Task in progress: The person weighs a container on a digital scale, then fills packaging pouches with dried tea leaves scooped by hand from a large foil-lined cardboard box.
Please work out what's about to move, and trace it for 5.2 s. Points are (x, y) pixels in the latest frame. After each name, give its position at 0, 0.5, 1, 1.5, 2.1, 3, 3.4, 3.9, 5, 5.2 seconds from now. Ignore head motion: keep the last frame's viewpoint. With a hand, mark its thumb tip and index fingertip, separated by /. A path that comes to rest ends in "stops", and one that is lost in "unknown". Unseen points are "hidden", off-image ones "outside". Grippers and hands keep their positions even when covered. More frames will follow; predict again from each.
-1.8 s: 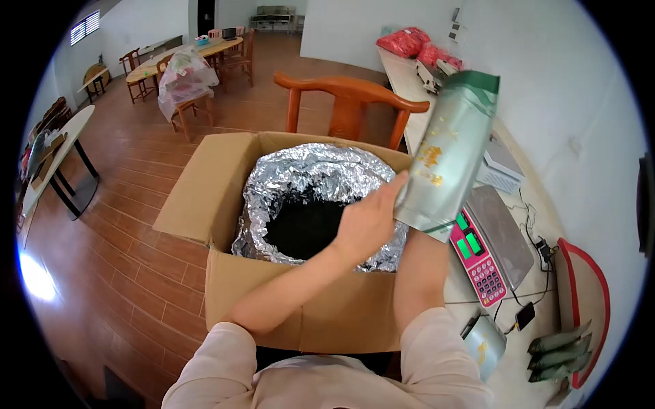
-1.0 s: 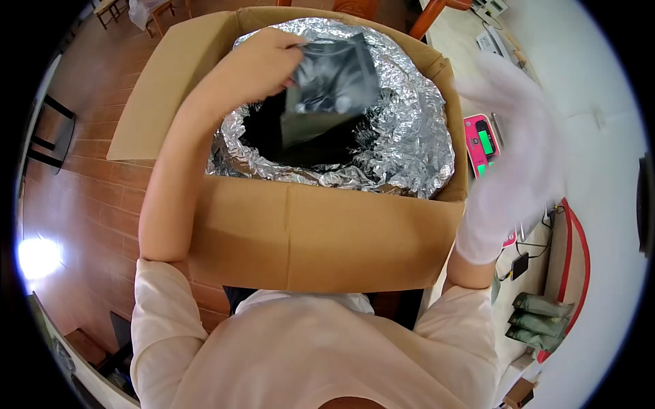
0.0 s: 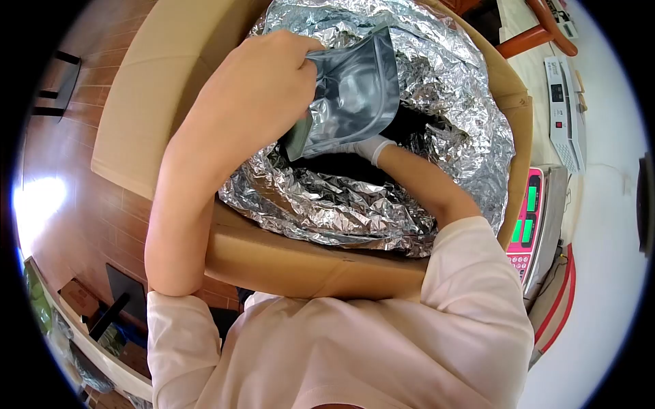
green foil tea pouch: (343, 97) (330, 97) (331, 116) (346, 156) (340, 121) (362, 103) (355, 105) (342, 102) (351, 105) (352, 100)
handful of dried tea leaves: hidden (344, 166) (406, 141) (402, 135) hidden hidden hidden hidden hidden hidden
handful of dried tea leaves: hidden hidden hidden hidden hidden hidden (342, 158) (382, 154) hidden hidden
left hand: (302, 59)/(311, 45) (296, 70)/(310, 52) (316, 94)/(314, 106) (351, 129)/(346, 136) (333, 95)/(332, 90) (337, 70)/(335, 71) (323, 69)/(335, 57) (320, 75)/(322, 79) (334, 74)/(336, 72) (329, 65)/(330, 62)
right hand: (317, 152)/(312, 124) (321, 165)/(316, 158) (415, 124)/(389, 108) (419, 99)/(409, 89) (394, 112)/(383, 114) (319, 180)/(320, 169) (337, 140)/(329, 146) (378, 133)/(353, 133) (411, 102)/(387, 103) (377, 108)/(372, 112)

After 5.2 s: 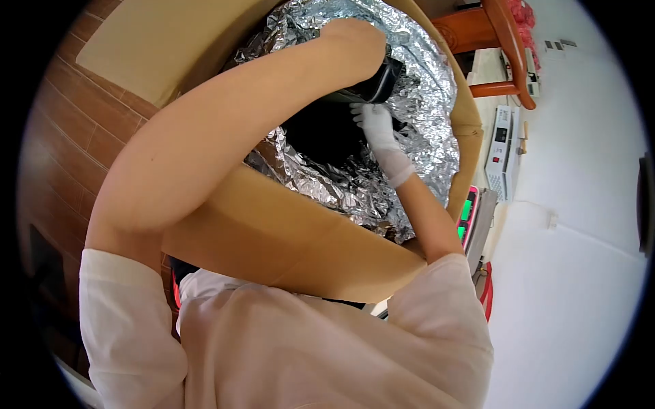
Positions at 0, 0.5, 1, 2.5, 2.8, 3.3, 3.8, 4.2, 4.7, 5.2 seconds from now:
green foil tea pouch: (366, 88) (393, 94) (385, 88) (352, 104) (356, 100) (378, 96) (377, 89) (363, 92) (363, 111) (349, 123)
handful of dried tea leaves: hidden hidden hidden hidden hidden hidden (304, 138) (345, 135) (421, 149) hidden
left hand: (363, 54)/(360, 52) (371, 65)/(372, 63) (364, 59)/(363, 57) (358, 86)/(352, 88) (367, 62)/(360, 61) (377, 60)/(369, 61) (377, 51)/(371, 53) (364, 54)/(359, 55) (367, 81)/(366, 81) (372, 94)/(370, 90)
right hand: (359, 105)/(350, 107) (285, 118)/(283, 111) (304, 114)/(290, 120) (432, 101)/(404, 95) (368, 100)/(357, 103) (284, 137)/(280, 142) (306, 118)/(292, 124) (352, 116)/(332, 117) (436, 133)/(410, 117) (437, 110)/(403, 101)

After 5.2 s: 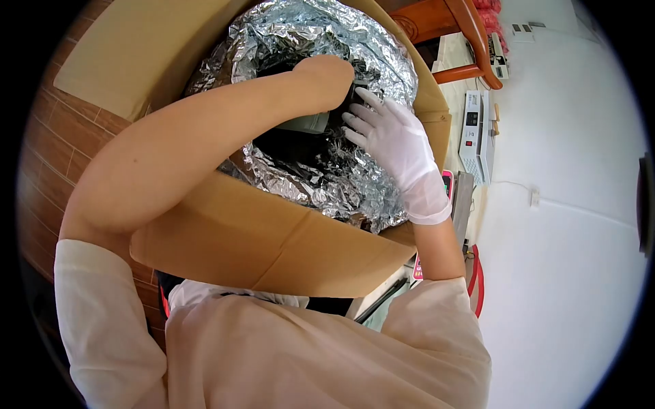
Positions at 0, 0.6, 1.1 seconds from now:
green foil tea pouch: (312, 121) (325, 82) (345, 84)
left hand: (331, 90)/(330, 87) (327, 48)/(319, 50) (337, 53)/(329, 54)
right hand: (396, 98)/(363, 94) (286, 110)/(281, 108) (260, 102)/(245, 106)

